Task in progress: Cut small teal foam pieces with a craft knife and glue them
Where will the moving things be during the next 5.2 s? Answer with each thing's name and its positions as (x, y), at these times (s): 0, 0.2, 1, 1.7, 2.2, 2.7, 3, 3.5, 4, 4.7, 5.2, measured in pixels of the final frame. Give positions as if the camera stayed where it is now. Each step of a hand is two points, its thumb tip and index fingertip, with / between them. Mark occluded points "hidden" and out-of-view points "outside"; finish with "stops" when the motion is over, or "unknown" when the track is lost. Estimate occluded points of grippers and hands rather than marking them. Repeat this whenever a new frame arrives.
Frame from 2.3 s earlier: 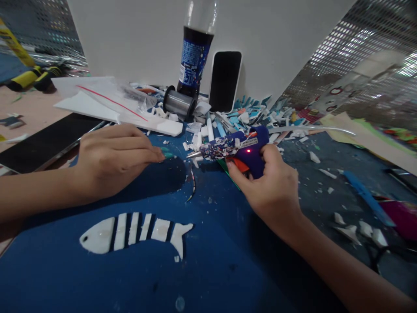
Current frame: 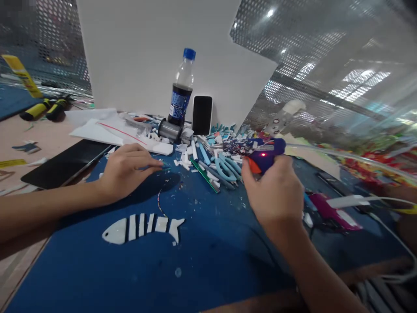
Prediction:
blue hot glue gun: (266, 152) (301, 164) (268, 184) stops
thin beaded string: (159, 197) (159, 196) (158, 196) (158, 197) (160, 195) (185, 195) (195, 187) (193, 186) (183, 187) (188, 193) (185, 192)
left hand: (161, 164)/(162, 167) (160, 164)/(161, 169) (159, 164)/(160, 168) (159, 160)/(158, 162) (159, 155)/(158, 158) (159, 158)/(159, 159) (163, 167)/(169, 166) (167, 173)/(167, 180) (166, 168)/(160, 178) (165, 171)/(163, 182) (164, 171)/(164, 183)
right hand: (245, 160)/(264, 162) (267, 165)/(294, 174) (261, 175)/(264, 183) (182, 174)/(190, 163) (165, 187)/(171, 177) (177, 182)/(179, 182) (191, 173)/(190, 180) (189, 176)/(188, 181) (179, 184)/(181, 189) (182, 176)/(176, 175) (181, 187)/(173, 181)

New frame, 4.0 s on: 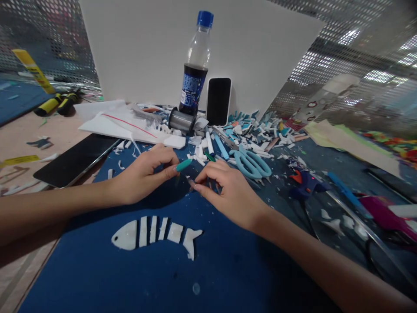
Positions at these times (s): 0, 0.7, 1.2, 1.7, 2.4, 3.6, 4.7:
thin beaded string: (199, 188) (205, 195) (202, 194) (203, 195) (202, 194) (201, 192) (197, 195)
left hand: (179, 165)/(172, 176) (178, 169)/(176, 181) (176, 169)/(177, 182) (177, 169)/(176, 182) (177, 171)/(177, 184) (177, 172)/(177, 185) (165, 173)/(172, 183)
right hand: (194, 183)/(197, 189) (198, 174)/(190, 173) (197, 188)/(187, 181) (197, 186)/(190, 178) (197, 188)/(193, 177) (196, 189)/(192, 179) (197, 203)/(185, 184)

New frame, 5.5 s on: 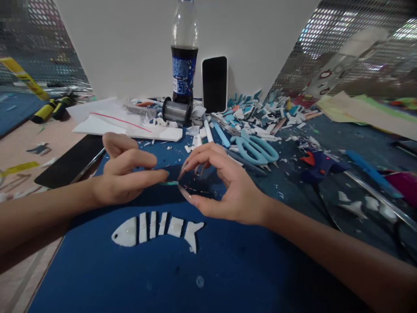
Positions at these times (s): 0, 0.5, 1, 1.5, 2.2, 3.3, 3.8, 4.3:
thin beaded string: (197, 190) (196, 191) (194, 187) (189, 190) (186, 189) stops
left hand: (160, 171)/(163, 176) (158, 172)/(163, 178) (161, 170)/(163, 176) (159, 162)/(163, 174) stops
right hand: (190, 193)/(187, 177) (188, 192)/(186, 177) (191, 189)/(188, 173) (209, 158)/(210, 153) (203, 159)/(194, 152) (187, 185)/(176, 178) (215, 135)/(205, 138) (205, 151)/(198, 138)

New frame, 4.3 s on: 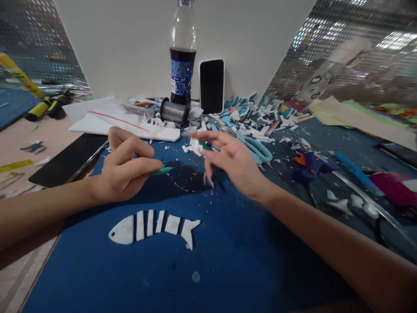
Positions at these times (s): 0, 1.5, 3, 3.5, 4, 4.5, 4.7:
thin beaded string: (181, 187) (181, 188) (179, 187) (178, 180) (176, 173) (179, 176) (179, 176)
left hand: (155, 158)/(159, 170) (157, 158)/(158, 170) (157, 159)/(158, 168) (162, 161)/(158, 168) (163, 157)/(154, 168) (163, 163)/(158, 173) (164, 164)/(158, 174)
right hand: (202, 151)/(195, 138) (203, 149)/(196, 135) (217, 136)/(212, 118) (179, 187)/(175, 154) (185, 161)/(179, 161) (188, 164)/(184, 161) (188, 163)/(185, 161)

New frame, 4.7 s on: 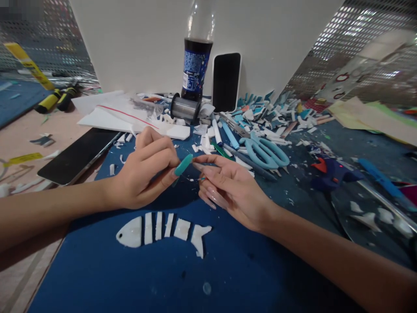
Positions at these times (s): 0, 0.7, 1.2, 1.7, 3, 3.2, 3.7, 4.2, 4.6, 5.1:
thin beaded string: (192, 180) (193, 177) (192, 176) (192, 176) (201, 174) (204, 179) (194, 167) (190, 158) (185, 159) (185, 158)
left hand: (176, 166)/(170, 176) (177, 165)/(168, 176) (175, 165)/(168, 176) (178, 163)/(169, 176) (175, 156)/(169, 170) (176, 156)/(169, 170) (168, 133)/(165, 151) (161, 125)/(158, 142) stops
right hand: (201, 165)/(199, 164) (200, 165)/(198, 167) (200, 165)/(199, 166) (200, 166)/(197, 167) (203, 164)/(198, 166) (208, 162)/(196, 167) (214, 153)/(198, 162) (215, 149)/(197, 160) (212, 150)/(200, 160) (204, 159)/(199, 160)

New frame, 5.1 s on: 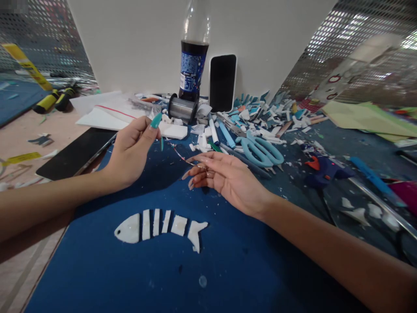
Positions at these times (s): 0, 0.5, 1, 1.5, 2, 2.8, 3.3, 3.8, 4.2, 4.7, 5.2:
thin beaded string: (182, 156) (187, 151) (192, 154) (185, 158) (173, 161) (163, 158) (188, 149) (182, 128) (169, 138) (171, 143) (172, 140)
left hand: (158, 122)/(156, 140) (154, 123)/(154, 141) (162, 133)/(161, 149) (166, 140)/(161, 156) (161, 135)/(158, 152) (155, 131)/(154, 150) (163, 137)/(159, 153) (165, 143)/(163, 154) (172, 164)/(173, 119) (176, 151)/(173, 127) (175, 150)/(168, 117)
right hand: (201, 157)/(196, 158) (199, 156)/(206, 157) (220, 141)/(230, 148) (242, 121)/(252, 126) (258, 100)/(274, 106) (161, 182)/(166, 173) (215, 149)/(220, 158) (197, 134)/(192, 124) (172, 135)/(168, 124) (163, 135)/(181, 119) (169, 143)/(167, 134)

